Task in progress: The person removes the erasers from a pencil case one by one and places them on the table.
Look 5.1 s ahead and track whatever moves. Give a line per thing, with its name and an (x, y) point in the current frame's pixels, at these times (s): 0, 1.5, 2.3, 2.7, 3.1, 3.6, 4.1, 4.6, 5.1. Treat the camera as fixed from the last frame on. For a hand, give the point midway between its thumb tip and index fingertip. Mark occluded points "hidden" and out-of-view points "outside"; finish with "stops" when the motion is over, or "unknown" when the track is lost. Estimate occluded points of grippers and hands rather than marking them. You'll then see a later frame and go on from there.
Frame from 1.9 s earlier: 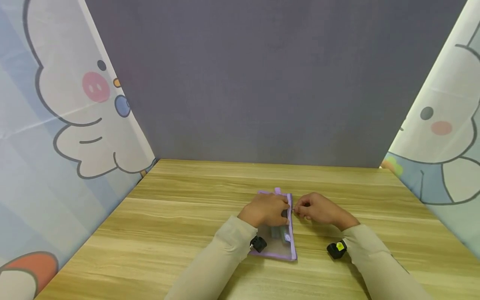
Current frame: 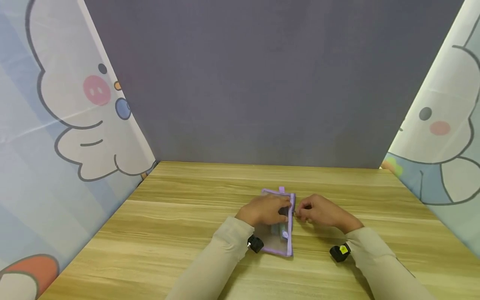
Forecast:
left hand: (292, 216) (294, 222) (293, 221) (292, 225) (292, 226) (293, 224) (293, 226) (293, 225) (293, 222)

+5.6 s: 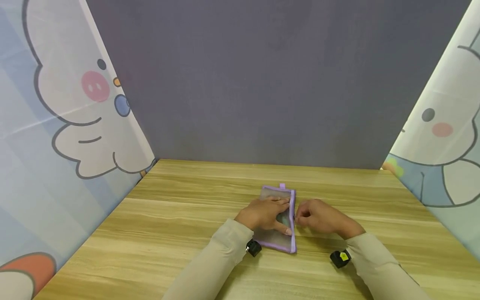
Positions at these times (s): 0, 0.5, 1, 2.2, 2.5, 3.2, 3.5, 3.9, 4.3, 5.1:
left hand: (293, 222) (293, 221) (294, 221) (293, 222) (293, 224) (293, 221) (294, 220) (300, 217) stops
right hand: (301, 228) (303, 239) (305, 253) (308, 268) (309, 264) (309, 258) (305, 248) (302, 236) (302, 231) (298, 221)

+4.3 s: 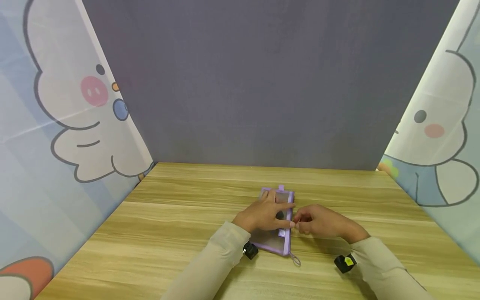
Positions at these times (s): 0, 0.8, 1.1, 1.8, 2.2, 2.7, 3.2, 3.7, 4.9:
left hand: (297, 219) (298, 217) (297, 217) (288, 214) (286, 210) (285, 208) (279, 210) (278, 218) (280, 216)
right hand: (298, 232) (295, 221) (293, 220) (291, 223) (293, 224) (293, 224) (293, 223) (298, 223) (299, 223)

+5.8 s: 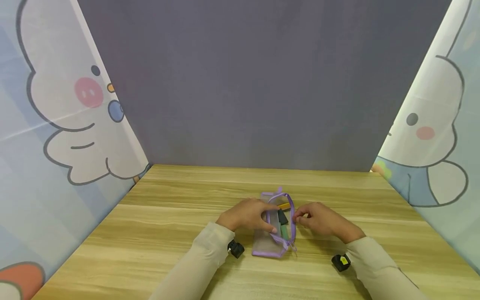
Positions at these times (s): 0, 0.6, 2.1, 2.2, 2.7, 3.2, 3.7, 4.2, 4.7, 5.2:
right hand: (297, 224) (297, 224) (298, 224) (297, 224) (297, 224) (296, 224) (295, 224) (290, 224) (286, 227) (284, 232)

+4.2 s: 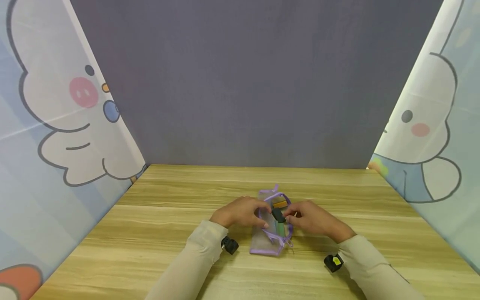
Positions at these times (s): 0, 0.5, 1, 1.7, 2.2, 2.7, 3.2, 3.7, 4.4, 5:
green eraser: (281, 229) (281, 229) (281, 229) (282, 227) (283, 229) (283, 230) (284, 228) (287, 225) stops
right hand: (286, 222) (282, 226) (280, 230) (280, 235) (281, 237) (281, 240) (283, 237) (286, 233) stops

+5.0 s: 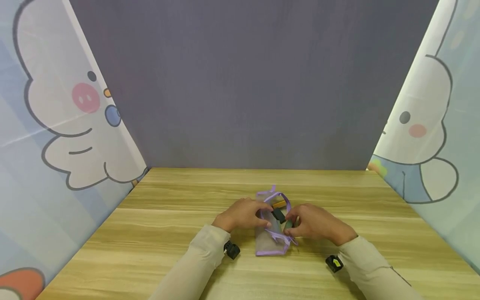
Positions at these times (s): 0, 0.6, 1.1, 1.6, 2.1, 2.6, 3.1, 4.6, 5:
right hand: (286, 232) (289, 234) (291, 233) (290, 232) (290, 228) (290, 226) (291, 222) (289, 215) (290, 213)

